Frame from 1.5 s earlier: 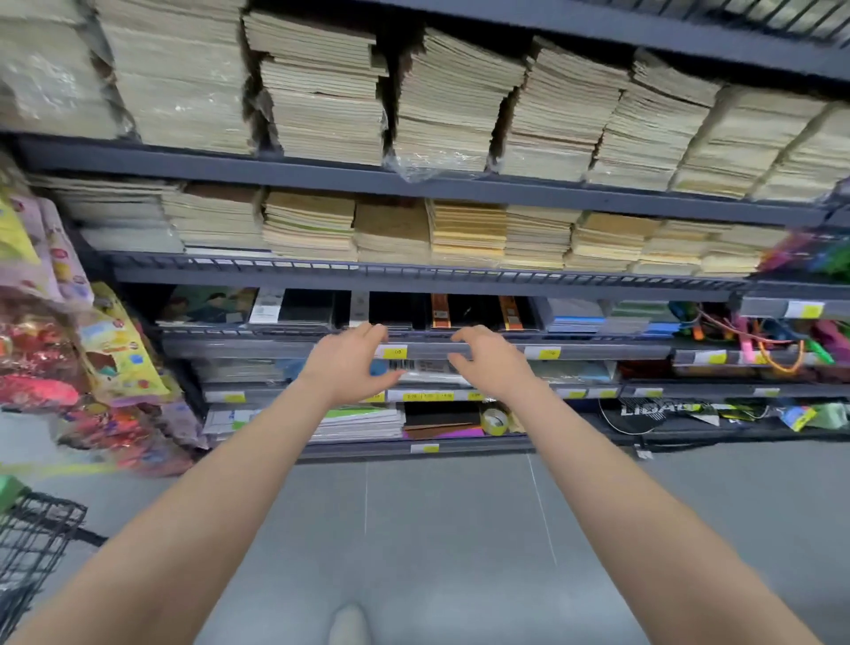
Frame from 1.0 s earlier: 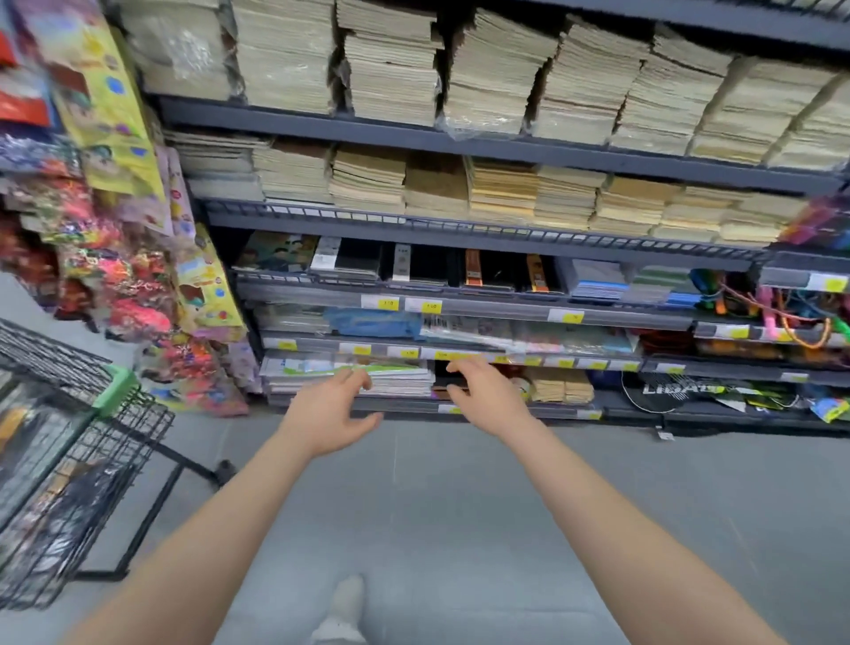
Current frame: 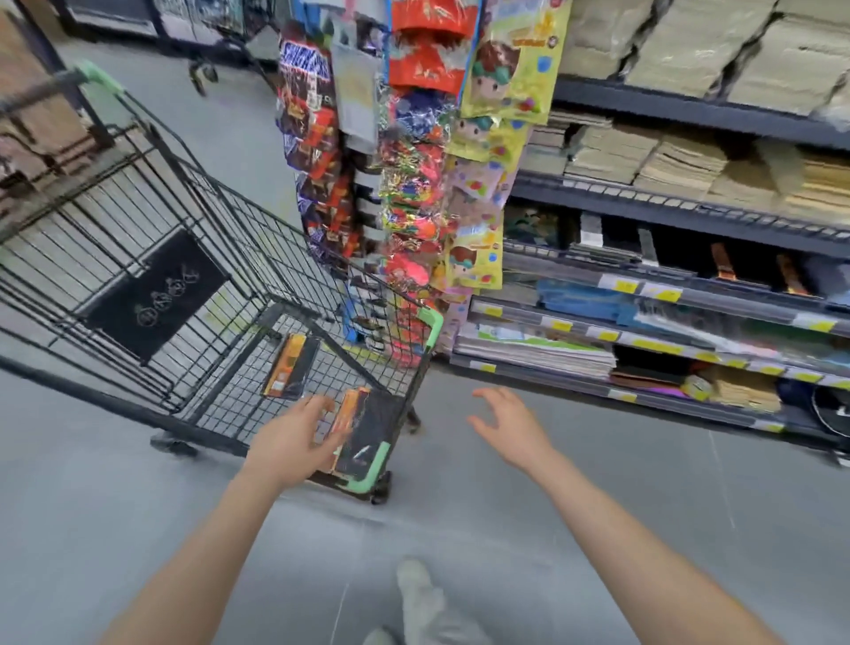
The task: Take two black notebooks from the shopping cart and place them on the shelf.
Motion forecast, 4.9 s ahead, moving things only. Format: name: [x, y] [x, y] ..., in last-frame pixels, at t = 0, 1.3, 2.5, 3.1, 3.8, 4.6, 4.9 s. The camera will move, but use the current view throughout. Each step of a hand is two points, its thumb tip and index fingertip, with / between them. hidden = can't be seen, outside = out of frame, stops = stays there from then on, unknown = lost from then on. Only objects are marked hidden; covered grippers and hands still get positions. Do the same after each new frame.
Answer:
small black notebook with yellow-orange band: [290, 366] [290, 366] [290, 362] [288, 362] [296, 348] [447, 327] [573, 356]
black notebook with brown-orange band: [363, 432] [356, 427] [239, 345] [236, 355] [233, 339] [351, 305] [486, 321]
left hand: [351, 425]/[334, 400] [339, 429]/[341, 401] [224, 344]/[228, 314] [218, 353]/[227, 320] [224, 334]/[234, 304] [328, 300]/[335, 257] [466, 314]/[467, 268]
right hand: [471, 416]/[474, 392] [362, 420]/[381, 409] [280, 371]/[306, 367] [282, 380]/[295, 385] [304, 364]/[320, 345] [466, 350]/[476, 326] [591, 382]/[596, 353]

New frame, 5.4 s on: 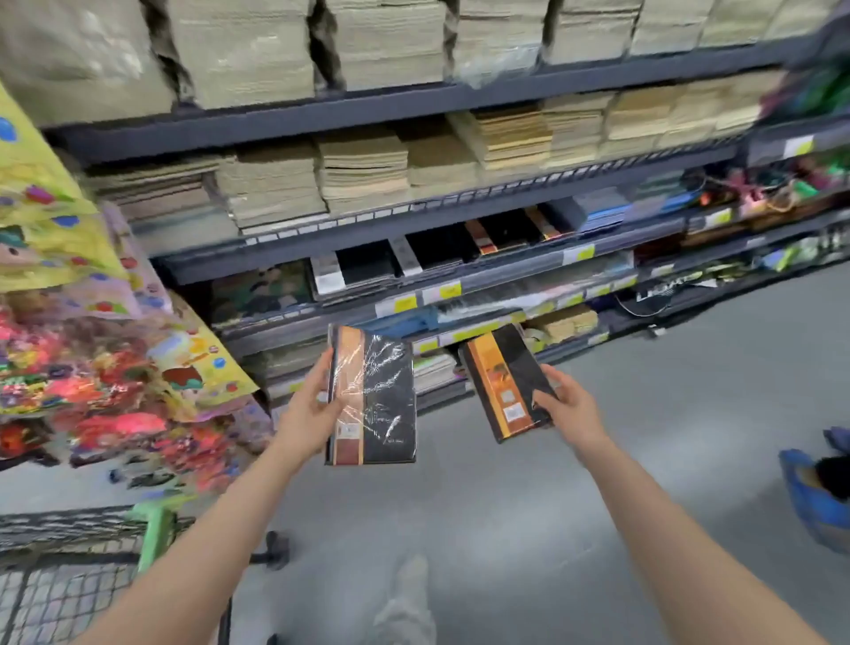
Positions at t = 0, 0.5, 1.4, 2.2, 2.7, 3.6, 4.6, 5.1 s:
small black notebook with yellow-orange band: [507, 380] [568, 284] [555, 221] stops
black notebook with brown-orange band: [372, 396] [465, 302] [498, 281] [517, 279] [503, 228] stops
left hand: [342, 397]/[329, 350] [441, 303]/[434, 263] [483, 281]/[463, 256] [499, 282]/[480, 258] [491, 250]/[474, 238] [492, 267]/[475, 243] [496, 278]/[472, 258] [488, 327]/[459, 304]
right hand: [539, 398]/[535, 372] [592, 293]/[585, 277] [575, 220]/[571, 209] [551, 294]/[540, 276] [529, 219]/[526, 210] [533, 238]/[518, 225] [548, 253]/[541, 235] [548, 308]/[537, 285]

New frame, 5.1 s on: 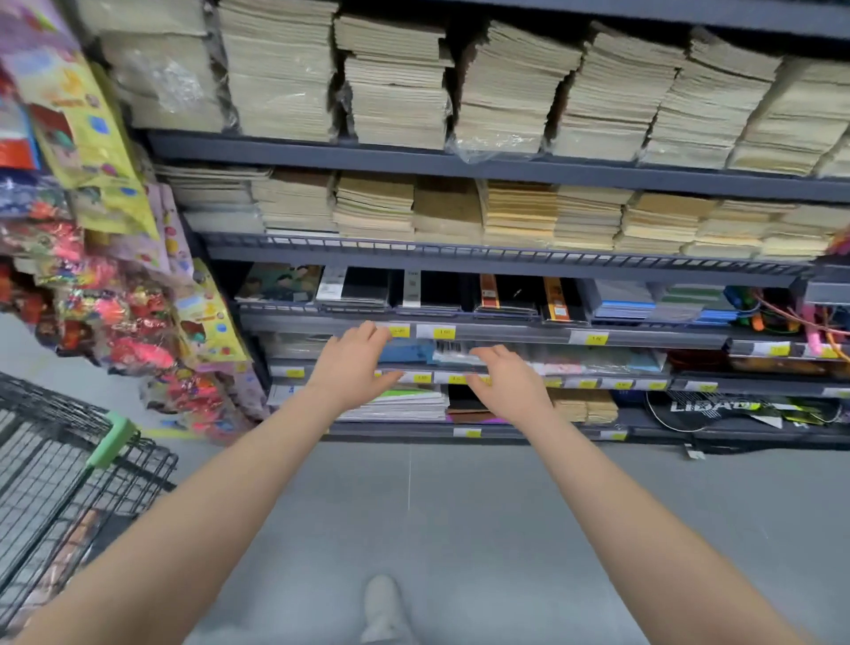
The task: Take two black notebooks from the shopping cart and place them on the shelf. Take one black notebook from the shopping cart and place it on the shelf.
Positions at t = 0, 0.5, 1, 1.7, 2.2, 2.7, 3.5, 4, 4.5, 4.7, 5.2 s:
black notebook with brown-orange band: [73, 559] [73, 559] [73, 559] [73, 559] [67, 572] [76, 587] outside [127, 478] [365, 444] [414, 418] [515, 344]
left hand: [402, 367]/[389, 339] [272, 498]/[256, 459] outside outside [18, 561]/[58, 507] [49, 565]/[91, 508] outside [90, 426]/[115, 356] [317, 459]/[324, 413] [376, 425]/[377, 386] [449, 337]/[449, 325]
right hand: [468, 370]/[473, 346] [372, 463]/[378, 432] [129, 542]/[159, 500] [12, 507]/[51, 472] [109, 508]/[142, 481] [114, 545]/[148, 519] outside [125, 502]/[165, 445] [381, 465]/[417, 430] [436, 455]/[452, 416] [531, 366]/[545, 350]

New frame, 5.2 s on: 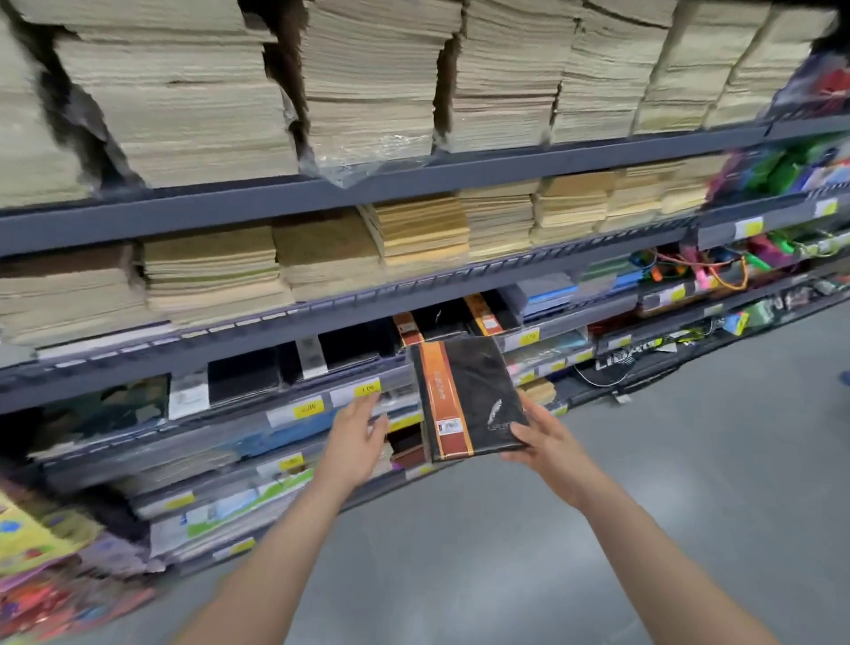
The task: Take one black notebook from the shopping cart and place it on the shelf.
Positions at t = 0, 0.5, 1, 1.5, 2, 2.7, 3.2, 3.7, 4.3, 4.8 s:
black notebook with brown-orange band: [469, 396] [447, 333] [434, 325] [434, 320] [434, 320] [434, 320] [434, 320] [434, 320] [434, 320] [427, 315]
left hand: [384, 414]/[377, 393] [399, 396]/[381, 353] [402, 400]/[380, 353] [455, 385]/[442, 344] [481, 380]/[479, 346] [492, 359]/[474, 325] [491, 354]/[480, 317] [496, 359]/[482, 320] [431, 352]/[396, 329] [417, 343]/[391, 331]
right hand: [501, 426]/[505, 392] [476, 336]/[476, 311] [457, 347]/[453, 322] [499, 349]/[490, 332] [501, 354]/[493, 325] [512, 334]/[511, 309] [511, 332]/[511, 307] [511, 331]/[513, 307] [464, 337]/[464, 309] [459, 331]/[459, 315]

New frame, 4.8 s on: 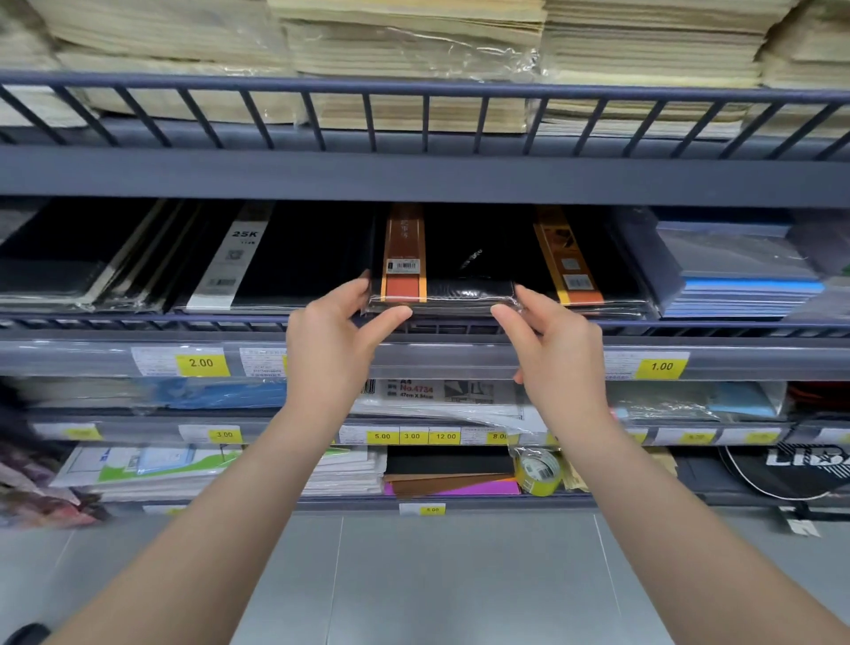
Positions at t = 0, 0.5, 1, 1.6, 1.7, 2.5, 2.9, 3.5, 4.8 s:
stack of black notebooks with white bands: [66, 255] [66, 255] [66, 255] [66, 255] [66, 255] [66, 255] [122, 256] [131, 246] [130, 245]
left hand: [404, 304]/[367, 270] [395, 300]/[364, 325] [368, 315]/[337, 279] [223, 357]/[188, 286] [224, 356]/[189, 286] outside outside outside outside
right hand: [498, 304]/[515, 275] [495, 304]/[514, 278] [498, 325]/[538, 274] [285, 329]/[301, 282] [285, 332]/[298, 284] [22, 325]/[124, 238] [53, 304]/[142, 256] [70, 275]/[137, 286] [91, 266]/[144, 258]

